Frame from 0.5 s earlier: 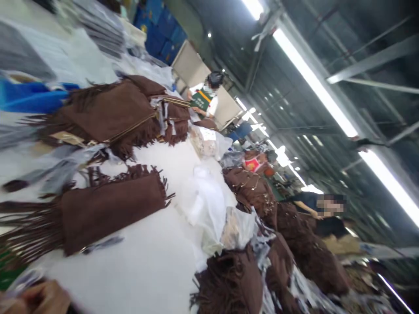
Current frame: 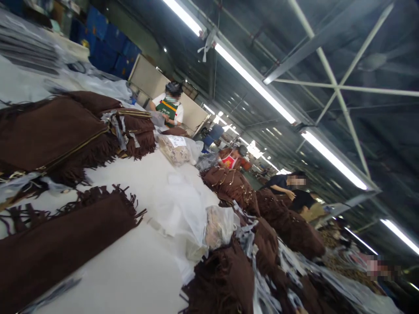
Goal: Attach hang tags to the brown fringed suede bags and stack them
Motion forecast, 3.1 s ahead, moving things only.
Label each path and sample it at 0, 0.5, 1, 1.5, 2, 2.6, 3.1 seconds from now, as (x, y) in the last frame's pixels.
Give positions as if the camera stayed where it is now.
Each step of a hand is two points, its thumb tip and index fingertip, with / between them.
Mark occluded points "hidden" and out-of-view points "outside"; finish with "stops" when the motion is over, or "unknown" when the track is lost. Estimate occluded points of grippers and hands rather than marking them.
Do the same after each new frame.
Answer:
brown fringed suede bag: (62, 247) (62, 247) (62, 247) (62, 247) (62, 247) (62, 247) (50, 238)

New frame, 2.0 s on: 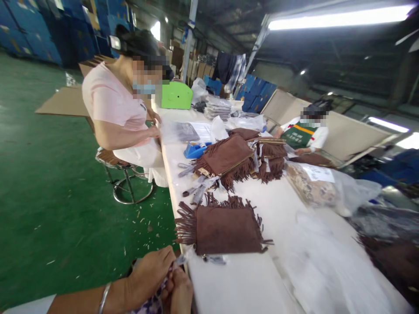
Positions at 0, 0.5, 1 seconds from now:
left hand: (165, 267)/(173, 268) (173, 268)/(174, 266) (190, 240)/(196, 234)
right hand: (177, 262)/(171, 275) (179, 278)/(177, 271) (232, 238)/(233, 243)

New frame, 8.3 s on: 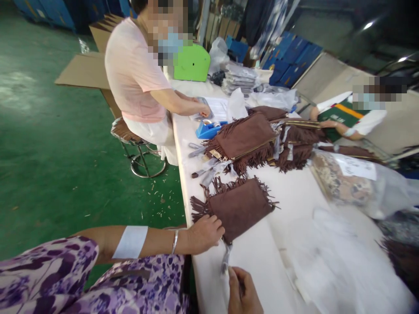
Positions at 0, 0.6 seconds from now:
left hand: (220, 244)/(220, 234) (204, 230)/(207, 229)
right hand: (234, 269)/(232, 271) (223, 242)/(220, 244)

